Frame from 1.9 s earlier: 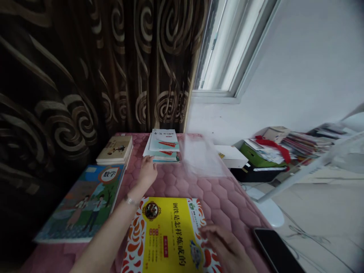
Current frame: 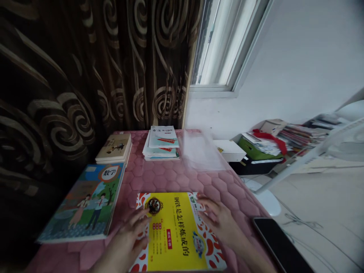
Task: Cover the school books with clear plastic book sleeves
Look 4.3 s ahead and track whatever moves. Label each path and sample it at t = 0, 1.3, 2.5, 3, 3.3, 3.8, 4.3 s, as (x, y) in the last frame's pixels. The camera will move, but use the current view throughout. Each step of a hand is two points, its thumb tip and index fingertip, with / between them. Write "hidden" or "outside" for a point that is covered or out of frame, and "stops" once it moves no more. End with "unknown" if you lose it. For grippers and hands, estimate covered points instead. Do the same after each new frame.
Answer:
yellow book with red and white patterned borders: (175, 227) (174, 227) (175, 222) (177, 218) (174, 224) (173, 219) (172, 218)
clear plastic book sleeve: (167, 173) (167, 173) hidden (165, 162) (164, 167) stops
left hand: (142, 238)/(151, 220) (140, 230)/(147, 226) unknown
right hand: (200, 220)/(194, 210) (204, 231)/(198, 232) (144, 213)/(144, 191) (148, 208)/(146, 189) (148, 210)/(145, 193) (148, 207)/(146, 190) (149, 205)/(147, 189)

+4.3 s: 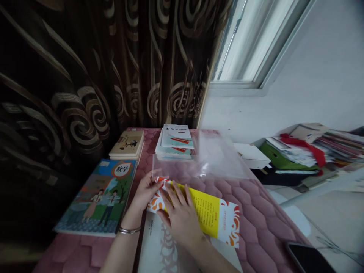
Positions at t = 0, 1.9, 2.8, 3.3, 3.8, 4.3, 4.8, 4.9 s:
yellow book with red and white patterned borders: (191, 230) (189, 218) (189, 220) (189, 223) (189, 225) (189, 223) stops
left hand: (165, 182)/(162, 171) (161, 178)/(156, 168) (162, 179)/(155, 168) (161, 181)/(154, 168) (162, 180)/(153, 169) (162, 179)/(155, 171) (161, 176)/(156, 172) (161, 176)/(156, 172)
right hand: (161, 208)/(160, 190) (211, 181)/(213, 170) (215, 183)/(217, 173) (214, 186)/(219, 172) (217, 190)/(220, 174) (211, 187)/(214, 177) (215, 184)/(221, 174) (215, 184)/(222, 173)

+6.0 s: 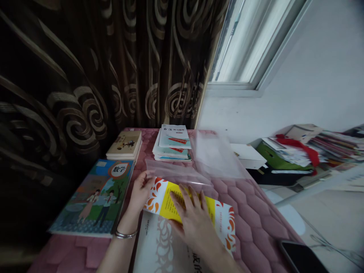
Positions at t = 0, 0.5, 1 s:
left hand: (156, 178)/(155, 174) (163, 184)/(159, 175) (159, 179)/(154, 172)

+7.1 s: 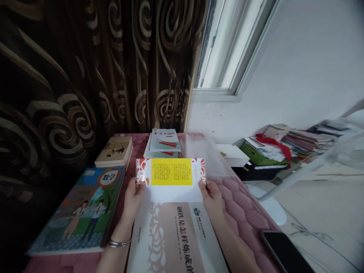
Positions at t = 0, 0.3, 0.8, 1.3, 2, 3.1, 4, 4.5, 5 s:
left hand: (144, 183)/(142, 182) (144, 182)/(142, 181) (139, 183)/(138, 182) (137, 185)/(137, 183) (169, 192)/(169, 181) (166, 181)/(162, 169) (157, 177)/(150, 167) (146, 194)/(144, 183) (147, 195)/(145, 186)
right hand: (200, 182)/(198, 184) (199, 180)/(198, 183) (193, 177)/(193, 180) (192, 179)/(192, 182) (186, 181)/(187, 174) (159, 173)/(160, 167) (182, 173)/(189, 168) (181, 174)/(188, 168) (141, 175)/(149, 174)

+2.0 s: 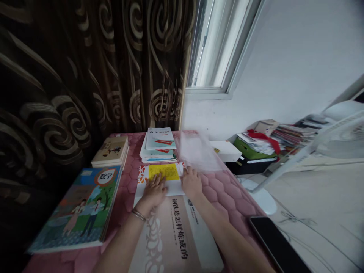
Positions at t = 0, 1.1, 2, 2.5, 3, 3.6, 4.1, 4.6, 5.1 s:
left hand: (165, 187)/(164, 177) (162, 178)/(158, 166) (153, 174)/(146, 165) (143, 191)/(141, 180) (143, 191)/(142, 184) (144, 191)/(141, 184) (144, 191)/(142, 185) (143, 190)/(141, 182) (188, 186)/(184, 177)
right hand: (180, 176)/(182, 170) (155, 170)/(156, 164) (177, 169)/(184, 164) (176, 171)/(183, 164) (138, 173)/(146, 172) (139, 174)/(145, 174) unknown

